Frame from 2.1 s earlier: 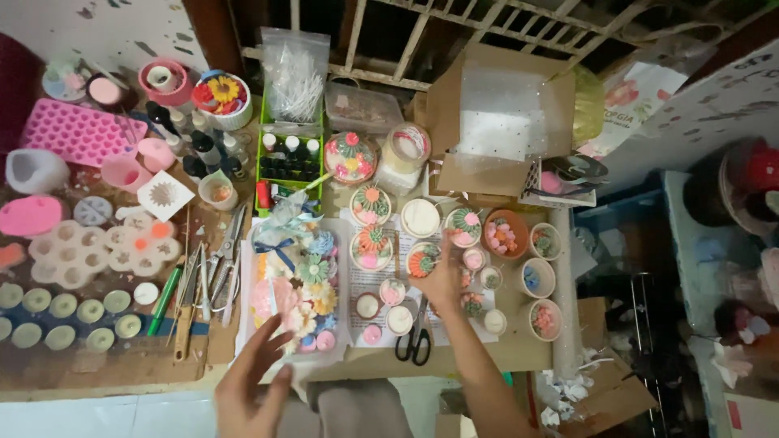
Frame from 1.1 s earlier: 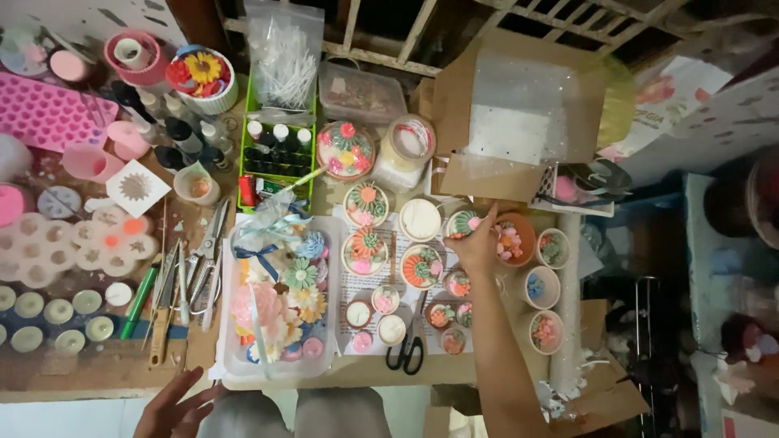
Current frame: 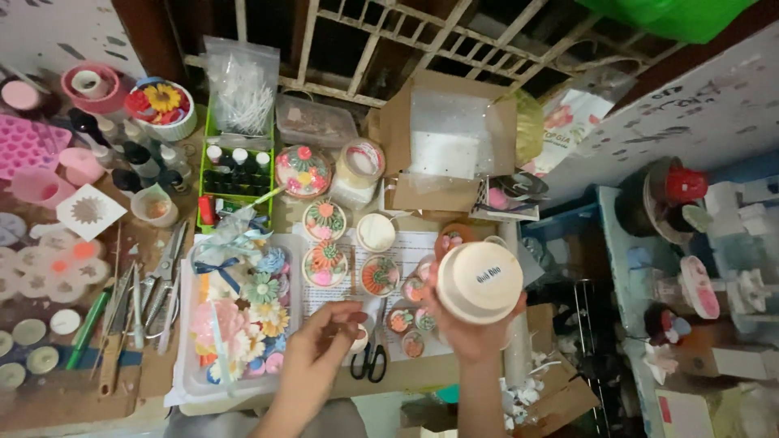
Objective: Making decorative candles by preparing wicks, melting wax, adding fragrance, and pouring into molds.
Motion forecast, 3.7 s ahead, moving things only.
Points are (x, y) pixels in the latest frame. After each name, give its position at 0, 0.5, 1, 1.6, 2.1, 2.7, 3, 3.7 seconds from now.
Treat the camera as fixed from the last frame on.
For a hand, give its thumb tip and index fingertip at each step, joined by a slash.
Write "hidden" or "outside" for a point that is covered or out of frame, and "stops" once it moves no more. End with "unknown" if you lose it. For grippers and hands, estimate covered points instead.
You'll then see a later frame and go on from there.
green cactus candle with pink flower in cream pot: (480, 281) (434, 236) (425, 240) stops
green and orange cactus candle in cream pot: (324, 220) (324, 220) (324, 220) (317, 211) (327, 214) (327, 206) (318, 247) (232, 283)
left hand: (349, 331)/(357, 309) (239, 381)/(248, 364) (228, 422)/(235, 400) (189, 427)/(196, 405) outside/(158, 431) (126, 422)/(140, 409) (142, 380)/(153, 361) (193, 291)/(245, 271)
right hand: (518, 286)/(462, 244) (418, 247)/(459, 211) (410, 250)/(448, 218) (307, 228)/(350, 181) (313, 228)/(364, 202) (331, 215)/(374, 191) (382, 231)/(347, 219) (255, 329)/(318, 205)

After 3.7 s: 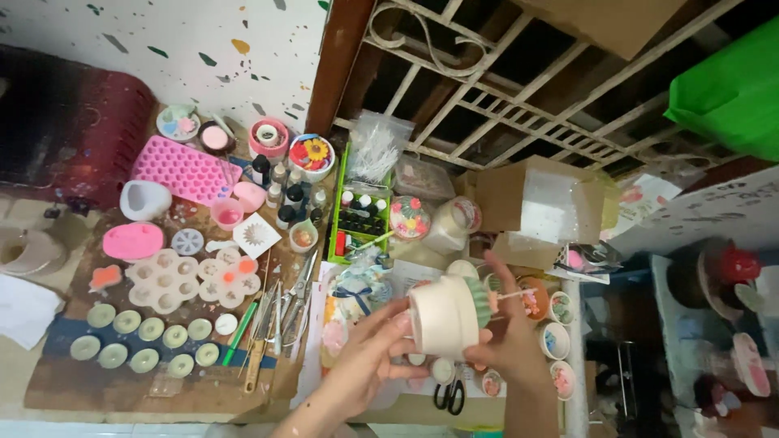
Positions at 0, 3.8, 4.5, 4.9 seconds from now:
green and orange cactus candle in cream pot: (450, 315) (448, 269) stops
plain white candle in cream pot: (463, 270) (475, 283) (543, 367) (548, 377)
left hand: (399, 317)/(414, 303) (262, 406)/(263, 376) (530, 400)/(504, 326) (557, 420)/(519, 332)
right hand: (462, 352)/(485, 259) (460, 294)/(484, 292) (550, 368)/(518, 333) (565, 370)/(514, 339)

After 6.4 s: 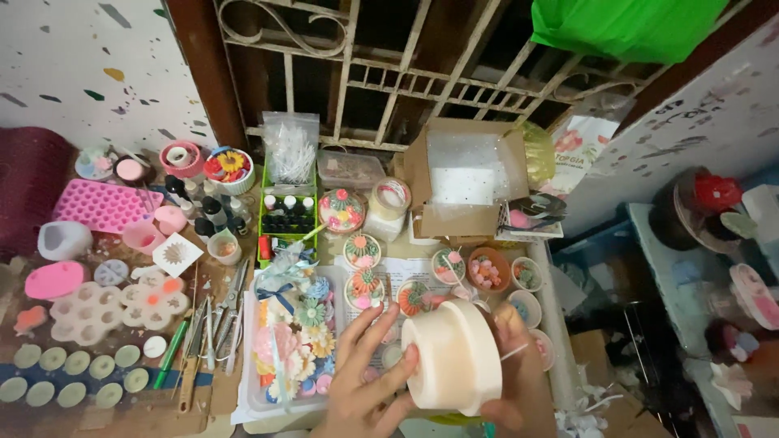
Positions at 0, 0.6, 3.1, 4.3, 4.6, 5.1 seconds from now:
plain white candle in cream pot: (452, 356) (429, 351) (389, 251) stops
left hand: (423, 393)/(417, 350) (401, 401)/(406, 345) unknown
right hand: (484, 406)/(484, 333) (414, 389)/(473, 345) (308, 351)/(327, 332) (335, 380)/(333, 355) (340, 380)/(319, 360) (288, 432)/(277, 393)

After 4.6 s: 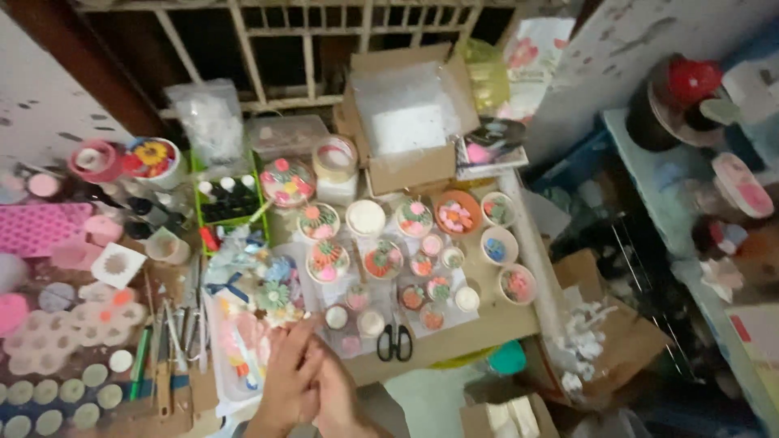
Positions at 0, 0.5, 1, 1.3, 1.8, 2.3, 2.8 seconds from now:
long metal spoon: hidden hidden hidden hidden (120, 315) (95, 328) (93, 334)
left hand: (319, 373)/(318, 333) (298, 388)/(323, 364) (192, 388)/(212, 420) (123, 391)/(124, 414) (31, 386)/outside (3, 373)/outside (7, 377)/outside
right hand: (327, 353)/(303, 338) (276, 413)/(258, 378) (356, 303)/(362, 298) (291, 293)/(295, 291) (31, 334)/(44, 307) outside outside

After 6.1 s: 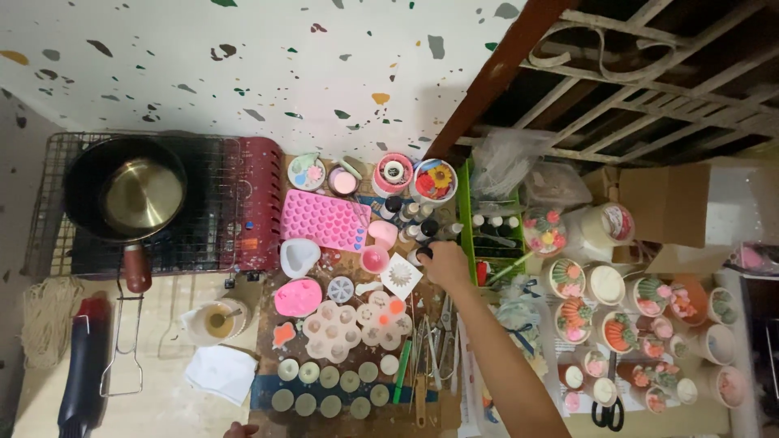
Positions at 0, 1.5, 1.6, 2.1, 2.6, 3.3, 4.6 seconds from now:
long metal spoon: (229, 315) (229, 315) (229, 315) (229, 315) (229, 315) (229, 315) (276, 329)
dark fragrance bottle with white label: (420, 257) outside outside outside (360, 435) (159, 429) (204, 333)
black bottle cap: (424, 253) outside outside outside (443, 313) (421, 300) (421, 300)
left hand: (241, 420)/(245, 416) outside outside outside outside/(366, 413) (186, 433)/(158, 407) (196, 355)/(193, 324)
right hand: (419, 257)/(432, 255) outside outside outside (438, 316)/(439, 302) (264, 331)/(273, 299) (326, 324)/(313, 327)

